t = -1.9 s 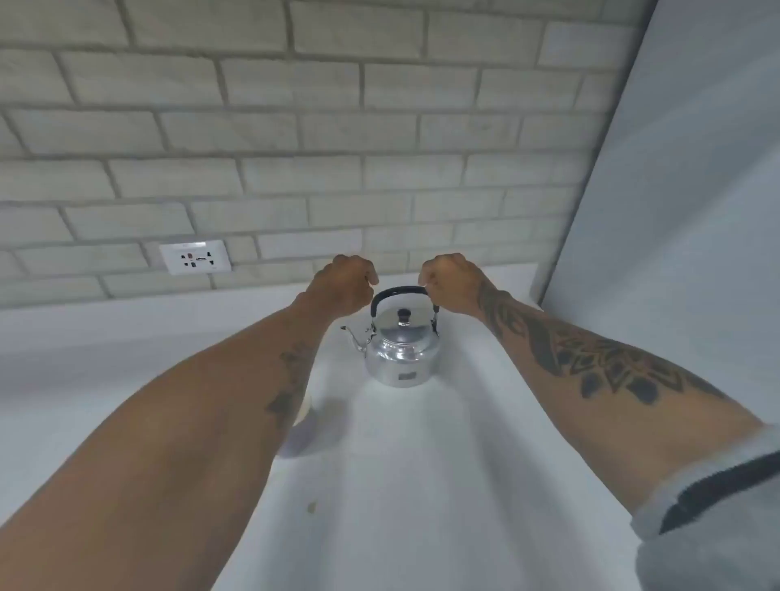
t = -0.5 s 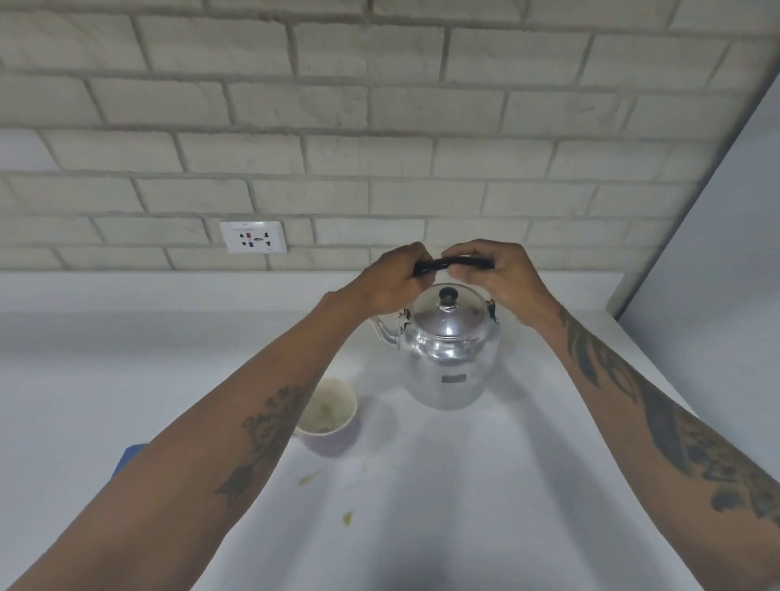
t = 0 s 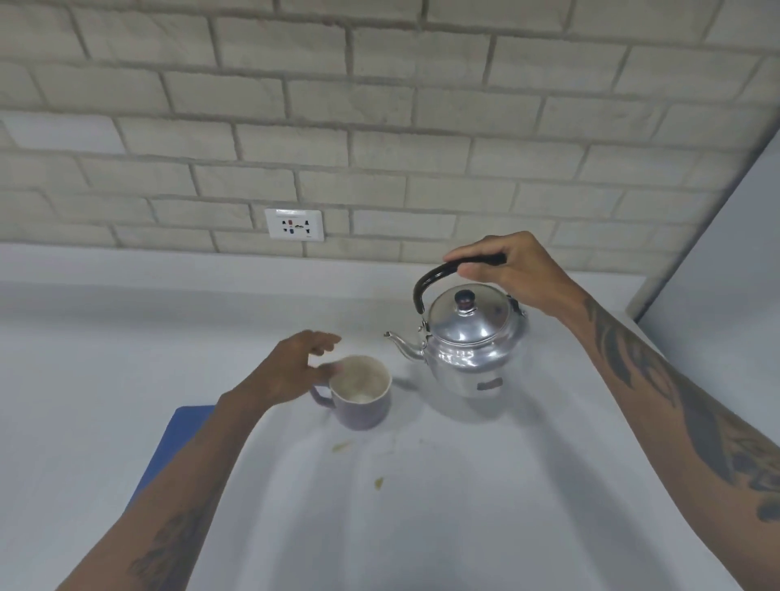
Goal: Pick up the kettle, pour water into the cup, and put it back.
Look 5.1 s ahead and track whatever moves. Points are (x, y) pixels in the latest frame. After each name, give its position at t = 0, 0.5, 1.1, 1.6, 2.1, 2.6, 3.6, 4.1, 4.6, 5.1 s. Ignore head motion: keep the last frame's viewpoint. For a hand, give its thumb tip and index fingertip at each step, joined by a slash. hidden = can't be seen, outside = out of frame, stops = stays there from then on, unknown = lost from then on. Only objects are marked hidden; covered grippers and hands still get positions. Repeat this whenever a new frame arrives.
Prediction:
silver kettle with black handle: (472, 342) (462, 349) (464, 346) (467, 341) (466, 338) (465, 336) (474, 338) (470, 368) (505, 331) (519, 331)
left hand: (338, 370)/(342, 345) (346, 412)/(352, 376) (346, 410)/(348, 375) (346, 411)/(348, 375) (346, 410)/(345, 371) (346, 410)/(344, 372) (345, 410)/(347, 373) (347, 373)/(343, 329) (494, 264)/(498, 251) (514, 274)/(517, 265)
right hand: (462, 271)/(450, 256) (412, 291)/(400, 285) (403, 294)/(391, 288) (400, 291)/(388, 287) (398, 289)/(385, 288) (396, 288)/(383, 288) (416, 284)/(404, 279) (470, 285)/(459, 271) (523, 252)/(521, 243) (540, 272)/(539, 264)

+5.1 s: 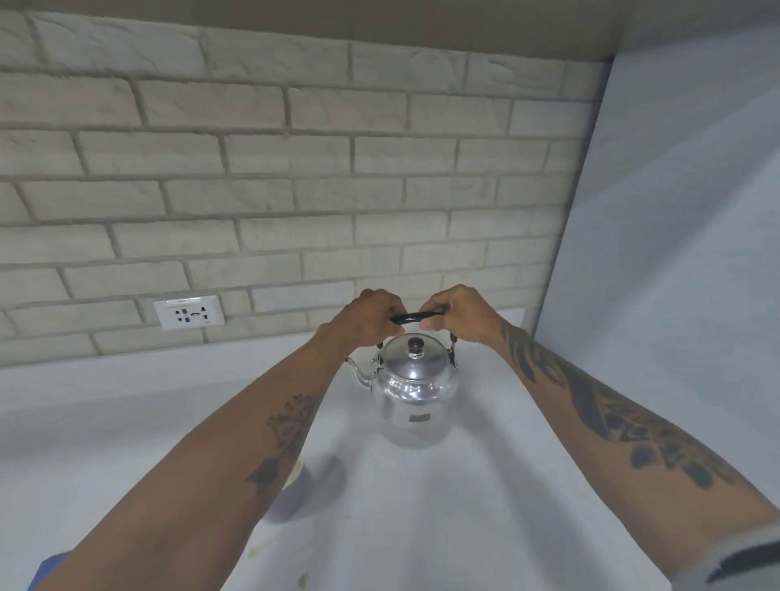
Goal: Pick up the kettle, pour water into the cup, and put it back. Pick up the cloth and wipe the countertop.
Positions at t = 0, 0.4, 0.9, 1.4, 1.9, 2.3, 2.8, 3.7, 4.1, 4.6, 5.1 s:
silver kettle with black handle: (416, 383) (404, 387) (392, 393) (390, 397) stops
folded blue cloth: (49, 569) (49, 569) (49, 569) (49, 569) (49, 569) (49, 569) outside outside (367, 582) (401, 571) (401, 550)
left hand: (400, 332)/(403, 323) (389, 338)/(394, 338) (373, 346)/(380, 348) (366, 347)/(377, 349) (281, 352)/(269, 313) (70, 510)/(50, 459) outside outside outside outside/(274, 571) outside
right hand: (422, 326)/(421, 319) (412, 335)/(408, 335) (403, 343)/(401, 346) (402, 343)/(396, 347) (328, 343)/(322, 315) (142, 443)/(136, 405) (53, 580)/(62, 562) (108, 544)/(117, 548) (350, 508)/(350, 509) (378, 529)/(388, 492) (371, 535)/(398, 501)

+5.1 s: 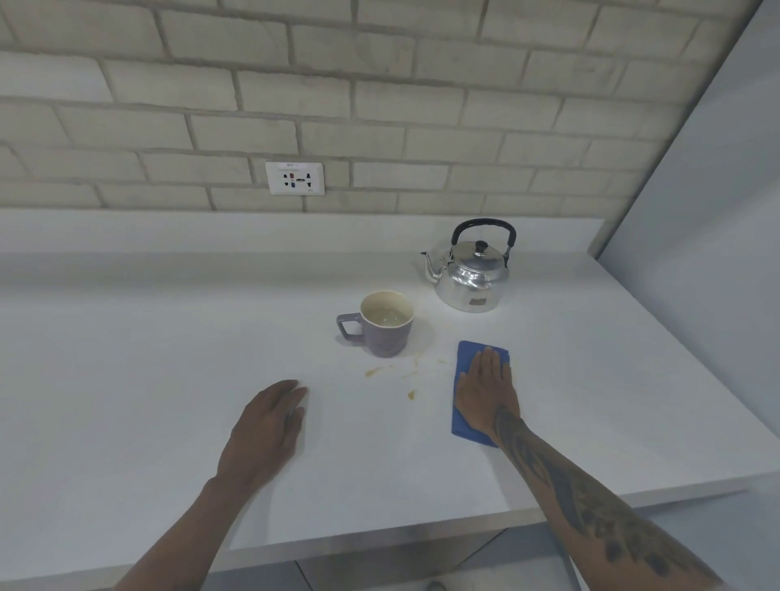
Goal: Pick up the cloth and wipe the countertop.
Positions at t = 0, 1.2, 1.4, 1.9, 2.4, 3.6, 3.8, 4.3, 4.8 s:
folded blue cloth: (480, 392) (336, 430) (337, 413) (451, 375) (461, 388) (471, 390) (469, 381) (398, 311) (253, 392)
left hand: (296, 411)/(301, 392) (294, 410)/(297, 393) (295, 410)/(294, 388) (298, 409)/(297, 386) (301, 409)/(297, 387) (458, 404)/(436, 397) (456, 392)/(438, 388) (391, 347)/(383, 349) (243, 431)/(235, 432)
right hand: (467, 372)/(485, 354) (316, 429)/(325, 401) (317, 407)/(327, 379) (436, 357)/(449, 338) (442, 368)/(450, 346) (459, 351)/(458, 345) (460, 339)/(461, 331) (388, 259)/(388, 248) (254, 335)/(254, 326)

